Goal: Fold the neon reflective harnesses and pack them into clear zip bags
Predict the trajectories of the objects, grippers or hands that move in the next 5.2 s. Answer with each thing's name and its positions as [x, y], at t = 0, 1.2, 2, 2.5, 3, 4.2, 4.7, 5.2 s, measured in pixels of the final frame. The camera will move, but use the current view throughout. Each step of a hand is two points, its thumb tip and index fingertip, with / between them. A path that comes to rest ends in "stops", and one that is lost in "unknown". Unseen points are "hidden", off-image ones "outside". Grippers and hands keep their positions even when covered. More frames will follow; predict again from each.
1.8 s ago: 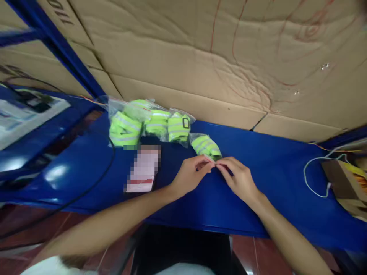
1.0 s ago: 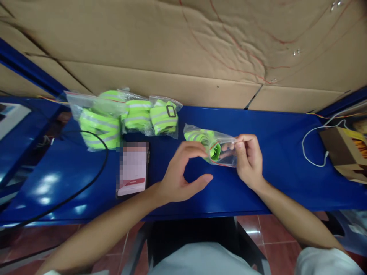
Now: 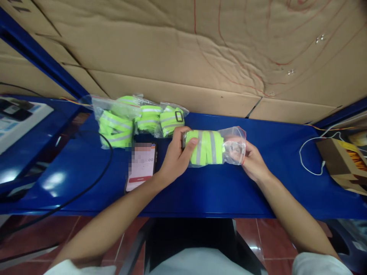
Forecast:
neon reflective harness: [205, 147] [204, 158] [234, 126] [231, 153] [211, 162] [218, 153] [216, 166] [217, 162]
clear zip bag: [217, 147] [194, 156] [232, 140] [253, 131] stops
left hand: [197, 140]/[191, 136] [187, 123]/[181, 141] unknown
right hand: [225, 156]/[223, 145] [218, 152]/[217, 137] [242, 132]/[242, 130] [240, 157]/[238, 150] [210, 143]/[202, 135] [232, 136]/[230, 133] [219, 149]/[219, 135] [230, 138]/[222, 137]

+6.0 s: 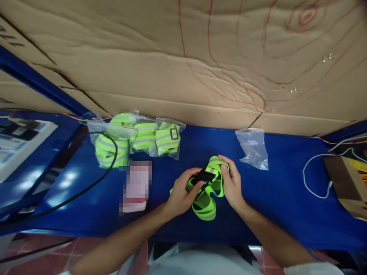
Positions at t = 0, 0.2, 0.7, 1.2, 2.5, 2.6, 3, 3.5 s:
neon reflective harness: [209, 186] [209, 186] [207, 188] [207, 195] [191, 199] [189, 196] [189, 196] [187, 201]
left hand: [202, 182]/[201, 172] [202, 182]/[201, 173] [202, 185]/[201, 178] [204, 190]/[202, 183] [186, 217]/[190, 203] [188, 216]/[190, 199] [187, 209]/[185, 196] [186, 203]/[188, 192]
right hand: [222, 165]/[218, 158] [222, 166]/[218, 157] [221, 165]/[216, 161] [218, 166]/[212, 159] [204, 196]/[204, 187] [207, 195]/[208, 186] [212, 192]/[206, 178] [206, 197]/[191, 184]

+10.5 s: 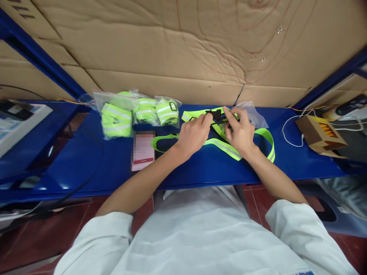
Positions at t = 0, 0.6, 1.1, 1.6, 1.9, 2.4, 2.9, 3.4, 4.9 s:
neon reflective harness: [222, 137] [221, 137] [222, 133] [228, 131] [229, 129] [220, 134] [216, 137] [213, 135] [214, 140]
left hand: [204, 125]/[207, 123] [207, 124]/[209, 127] [208, 126]/[207, 127] [213, 123]/[208, 122] [225, 136]/[221, 112] [212, 123]/[211, 124] [212, 116]/[210, 123] [215, 120]/[221, 124] [225, 147]/[215, 142]
right hand: [229, 124]/[223, 107] [231, 124]/[224, 106] [215, 133]/[222, 104] [232, 126]/[235, 97] [231, 121]/[227, 85] [226, 109]/[217, 119] [215, 118]/[211, 126] [212, 120]/[210, 123] [222, 119]/[219, 126]

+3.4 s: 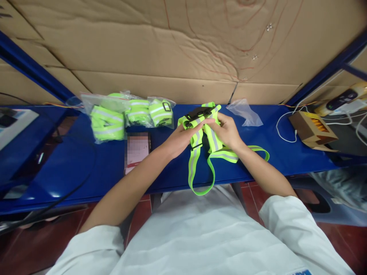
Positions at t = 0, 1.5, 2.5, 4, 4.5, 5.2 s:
neon reflective harness: [208, 134] [209, 140] [207, 142] [214, 148] [213, 150] [209, 135]
left hand: [207, 120]/[214, 123] [220, 146]/[209, 142] [215, 151]/[214, 139] [214, 152]/[214, 155] [213, 153]/[208, 149] [216, 150]/[213, 154]
right hand: [206, 120]/[204, 123] [215, 119]/[213, 126] [209, 122]/[205, 124] [211, 117]/[206, 121] [219, 113]/[204, 130] [212, 137]/[208, 132]

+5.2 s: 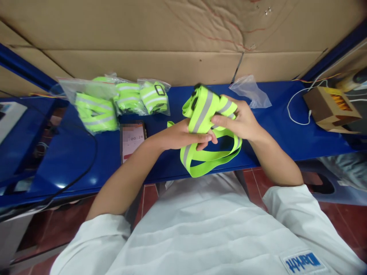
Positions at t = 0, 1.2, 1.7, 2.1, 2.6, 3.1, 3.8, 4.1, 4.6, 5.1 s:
neon reflective harness: [208, 121] [200, 129] [210, 119] [227, 100] [245, 88] [221, 97] [214, 110] [206, 121] [197, 138] [201, 136]
left hand: [215, 138]/[213, 143] [214, 134]/[211, 146] [218, 145]/[225, 137] [208, 132]/[214, 119] [199, 115]/[200, 133] unknown
right hand: [210, 123]/[207, 117] [204, 127]/[192, 104] [213, 105]/[210, 98] [237, 91]/[234, 72] [280, 46]/[266, 27] [240, 64]/[236, 58] [216, 91]/[211, 73] [212, 95]/[205, 96] [198, 114]/[192, 112] [194, 123]/[197, 108]

